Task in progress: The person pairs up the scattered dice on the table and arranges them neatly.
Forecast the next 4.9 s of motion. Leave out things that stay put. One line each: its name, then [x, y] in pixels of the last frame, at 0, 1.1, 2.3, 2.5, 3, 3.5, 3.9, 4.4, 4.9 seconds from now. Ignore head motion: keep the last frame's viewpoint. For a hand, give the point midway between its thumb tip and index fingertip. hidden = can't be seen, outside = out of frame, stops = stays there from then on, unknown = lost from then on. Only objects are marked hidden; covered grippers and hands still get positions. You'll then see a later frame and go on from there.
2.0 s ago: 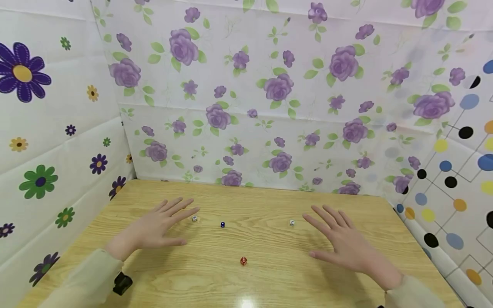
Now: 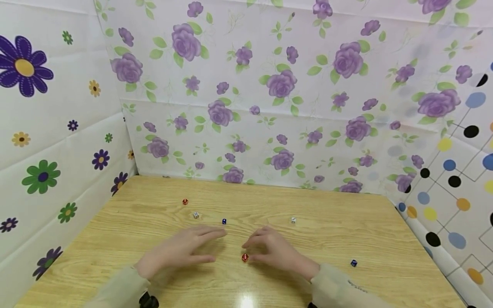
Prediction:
red die: [245, 258] [247, 258] [261, 267] [263, 268] [266, 273] [267, 274] stops
left hand: [220, 242] [226, 249] [240, 254] [242, 256] [252, 266] [258, 270] [261, 271] [265, 273] [266, 271]
right hand: [242, 250] [244, 256] [258, 266] [260, 268] [264, 272] [265, 274] stops

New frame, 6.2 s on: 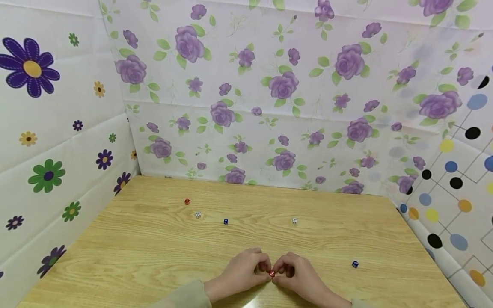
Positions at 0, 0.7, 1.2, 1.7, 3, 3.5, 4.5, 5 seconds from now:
red die: [187, 202] [187, 202] [187, 202] [187, 201] [190, 202] [198, 207] [229, 243] [241, 260]
left hand: [267, 272] [227, 215] [196, 194] [188, 199] [190, 202] [199, 207] [228, 243] [239, 259]

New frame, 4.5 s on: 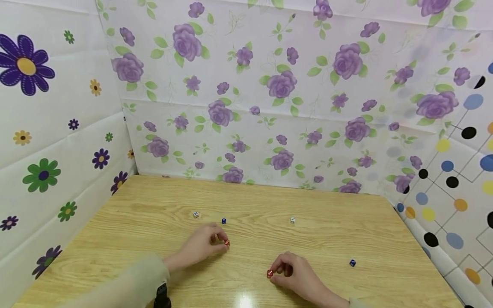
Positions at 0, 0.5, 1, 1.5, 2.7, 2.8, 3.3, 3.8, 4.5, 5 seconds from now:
red die: [227, 243] [240, 260] [247, 266] [253, 269] [258, 268] stops
left hand: [226, 243] [237, 258] [244, 265] [250, 268] [255, 266] stops

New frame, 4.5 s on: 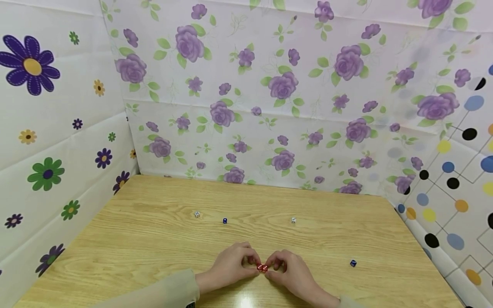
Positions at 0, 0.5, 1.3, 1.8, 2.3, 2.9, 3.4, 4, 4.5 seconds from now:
blue die: [225, 221] [225, 221] [225, 221] [225, 221] [225, 220] [226, 221] [235, 228] [249, 241] [254, 245]
left hand: [257, 266] [257, 265] [233, 220] [225, 217] [224, 219] [225, 221] [233, 227] [246, 240] [251, 244]

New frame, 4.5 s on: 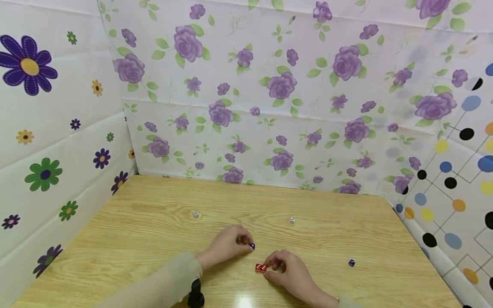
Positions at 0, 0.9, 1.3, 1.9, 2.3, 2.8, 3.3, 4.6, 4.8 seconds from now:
blue die: [351, 263] [351, 263] [351, 263] [351, 263] [351, 263] [351, 263] [351, 263] [315, 251] [302, 250]
right hand: [261, 266] [261, 266] [261, 266] [272, 254] [302, 239] [333, 244] [344, 256] [309, 250] [298, 249]

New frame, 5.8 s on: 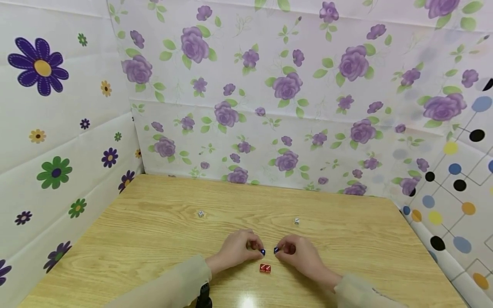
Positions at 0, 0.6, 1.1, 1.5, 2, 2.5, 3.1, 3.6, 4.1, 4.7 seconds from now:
right hand: [273, 249] [266, 252] [266, 252] [265, 252] [265, 251] [265, 252] [265, 252] [265, 252] [274, 236] [289, 217]

